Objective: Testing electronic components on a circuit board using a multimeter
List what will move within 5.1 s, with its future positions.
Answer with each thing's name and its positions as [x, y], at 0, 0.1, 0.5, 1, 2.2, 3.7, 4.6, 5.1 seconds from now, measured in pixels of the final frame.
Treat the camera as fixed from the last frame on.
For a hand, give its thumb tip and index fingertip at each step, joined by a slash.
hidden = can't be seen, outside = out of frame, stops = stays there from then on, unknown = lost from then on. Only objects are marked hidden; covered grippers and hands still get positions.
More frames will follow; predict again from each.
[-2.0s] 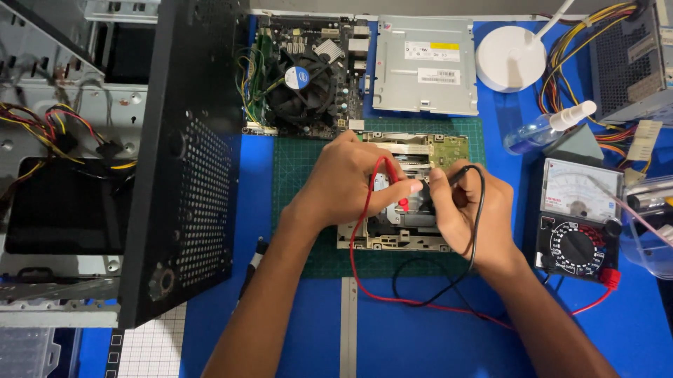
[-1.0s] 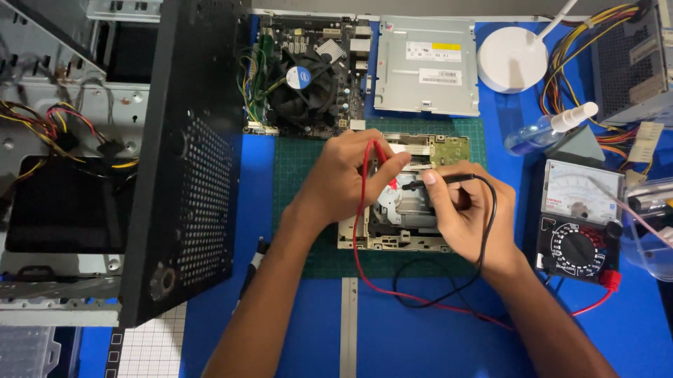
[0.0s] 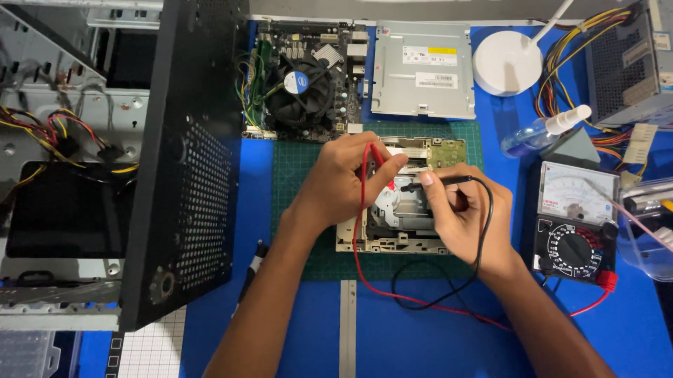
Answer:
red multimeter probe: [382, 164] [381, 165] [380, 162] [380, 162] [380, 161] [389, 168] [397, 183] [396, 181]
left hand: [407, 157]/[392, 173] [406, 158]/[392, 173] [403, 155]/[388, 172] [402, 154]/[385, 173] [401, 155]/[387, 172] [410, 164]/[403, 173] [411, 183]/[403, 186] [405, 179]/[400, 187]

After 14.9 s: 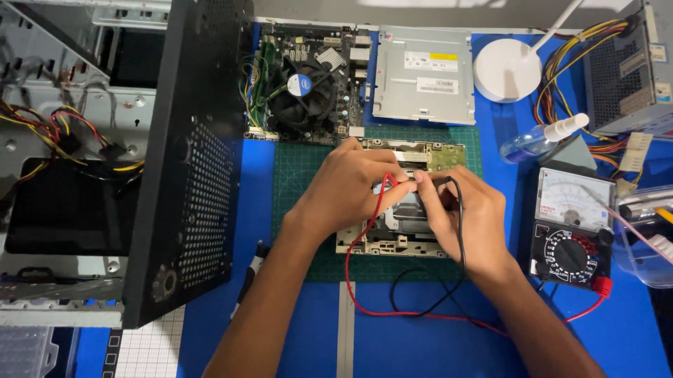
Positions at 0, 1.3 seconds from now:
right hand: [419, 171]/[426, 195] [421, 176]/[440, 207]

